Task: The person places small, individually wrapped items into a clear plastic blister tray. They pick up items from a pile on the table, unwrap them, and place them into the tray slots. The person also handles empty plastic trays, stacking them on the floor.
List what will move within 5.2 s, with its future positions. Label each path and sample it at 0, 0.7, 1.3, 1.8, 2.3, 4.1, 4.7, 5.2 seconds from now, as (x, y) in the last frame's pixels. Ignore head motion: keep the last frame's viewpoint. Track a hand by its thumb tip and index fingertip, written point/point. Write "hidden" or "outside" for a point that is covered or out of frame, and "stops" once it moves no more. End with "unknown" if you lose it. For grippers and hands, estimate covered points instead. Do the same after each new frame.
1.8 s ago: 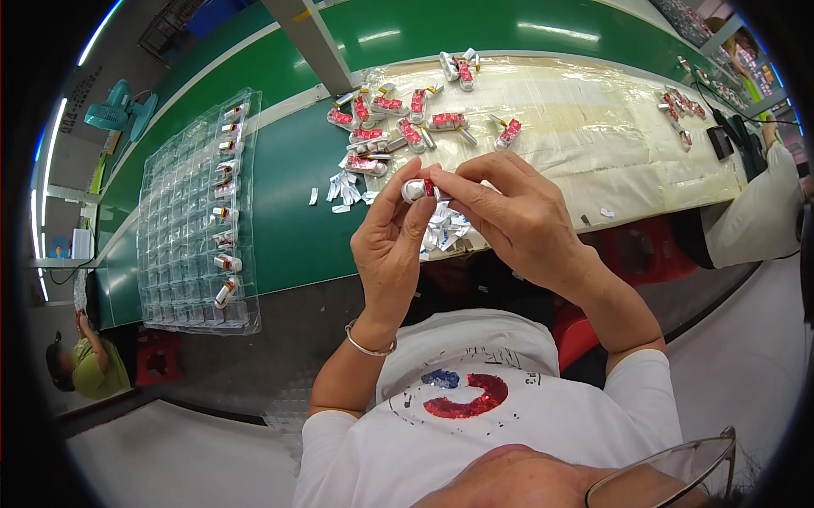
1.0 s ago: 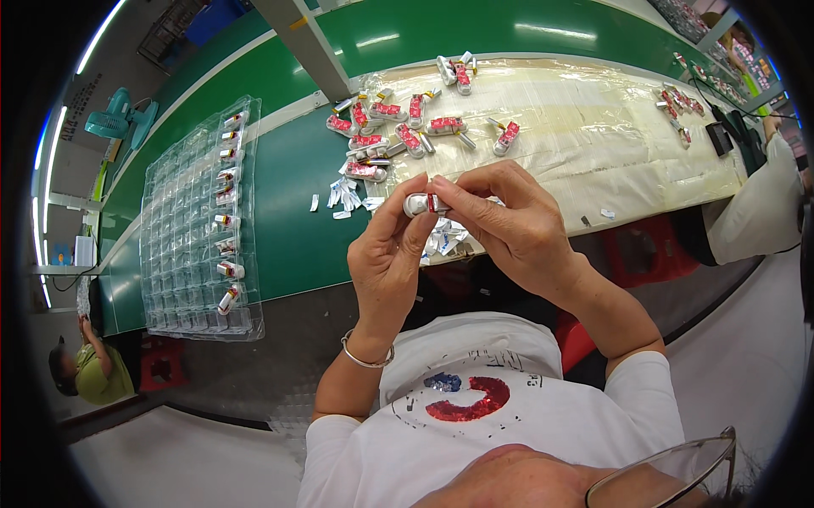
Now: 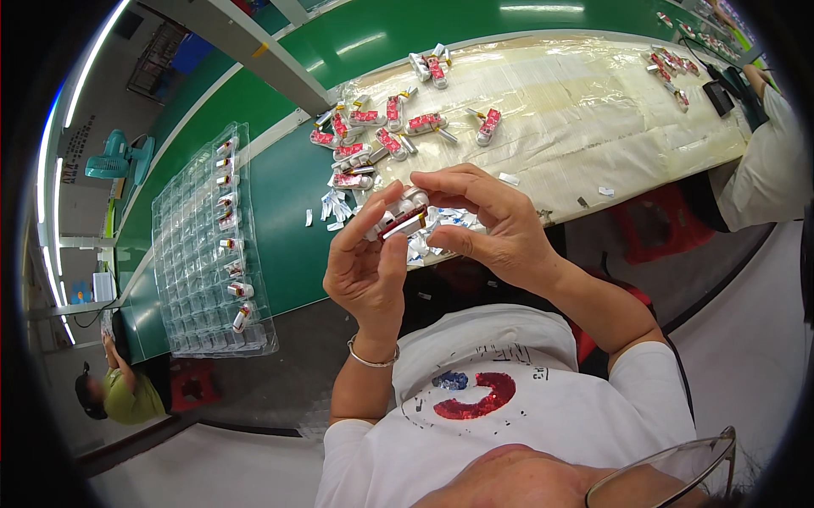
white module with red circuit board and battery: (401, 216) (404, 220) (392, 210) (397, 210) (272, 251) (248, 335) stops
white module with red circuit board and battery: (488, 124) (488, 124) (488, 124) (488, 124) (488, 124) (464, 152) (406, 192) (436, 217)
left hand: (398, 234)/(375, 203) (420, 232)/(384, 192) (400, 215)/(391, 188) (400, 217)/(392, 189) (280, 248)/(279, 237) (238, 321)/(237, 309) (413, 194)/(405, 154) (421, 209)/(432, 191)
right hand: (432, 243)/(417, 179) (427, 223)/(412, 189) (425, 201)/(410, 189) (426, 201)/(414, 189) (487, 147)/(471, 127) (487, 137)/(470, 136) (438, 191)/(423, 171) (438, 196)/(437, 184)

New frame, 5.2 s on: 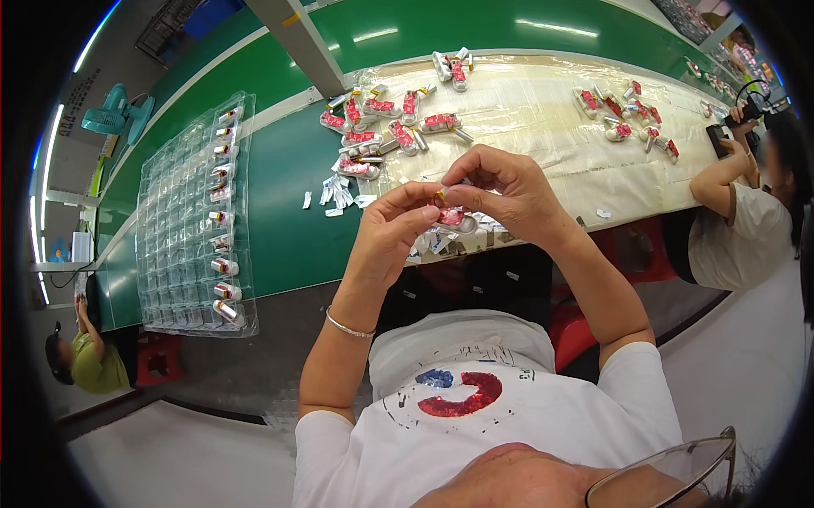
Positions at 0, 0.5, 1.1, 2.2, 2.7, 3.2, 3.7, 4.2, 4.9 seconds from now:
white module with red circuit board and battery: (452, 216) (423, 233) (431, 229) (433, 232) (416, 198) (410, 201) (419, 203) (423, 204) (419, 212)
left hand: (430, 206)/(442, 190) (420, 203)/(429, 204) (426, 202)/(433, 204) (421, 193)/(435, 185) (427, 210)/(419, 180) (425, 216)/(407, 177) (426, 219)/(409, 180) (431, 221)/(408, 180) (431, 228)/(410, 185)
right hand: (451, 196)/(449, 184) (451, 201)/(447, 193) (457, 206)/(470, 205) (456, 192)/(444, 176) (456, 196)/(448, 171) (445, 210)/(430, 184) (457, 203)/(447, 174) (464, 192)/(455, 176) (446, 224)/(435, 194)

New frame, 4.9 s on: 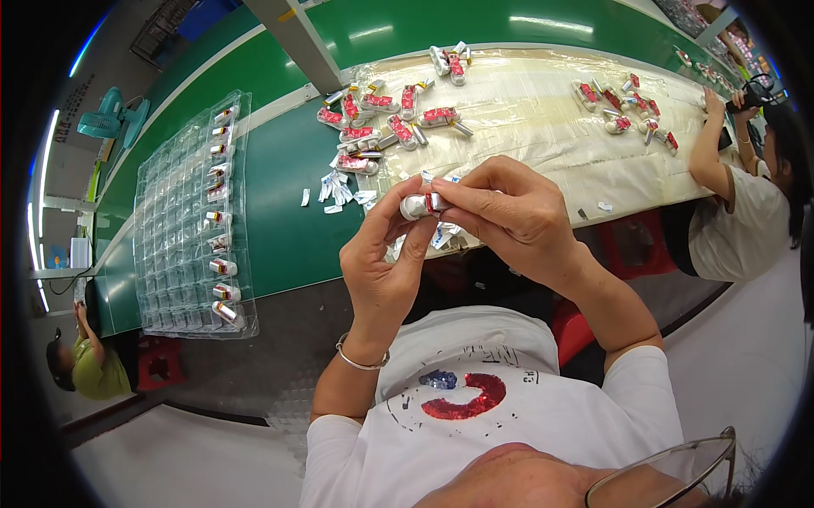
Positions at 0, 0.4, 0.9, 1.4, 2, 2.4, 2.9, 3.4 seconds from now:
white module with red circuit board and battery: (422, 204) (420, 207) (423, 203) (423, 216) (410, 211) (293, 218) (197, 304) (210, 324)
white module with red circuit board and battery: (436, 118) (436, 118) (436, 118) (436, 118) (436, 118) (436, 118) (452, 113) (456, 112)
left hand: (433, 222)/(412, 179) (431, 219)/(412, 175) (419, 221)/(401, 181) (421, 236)/(406, 195) (415, 229)/(410, 201) (284, 232)/(284, 214) (195, 309)/(190, 300) (202, 325)/(204, 314)
right hand: (449, 218)/(437, 187) (454, 221)/(440, 191) (443, 229)/(435, 169) (440, 236)/(429, 182) (427, 216)/(419, 189) (446, 155)/(439, 127) (474, 125)/(476, 116) (482, 113)/(480, 107)

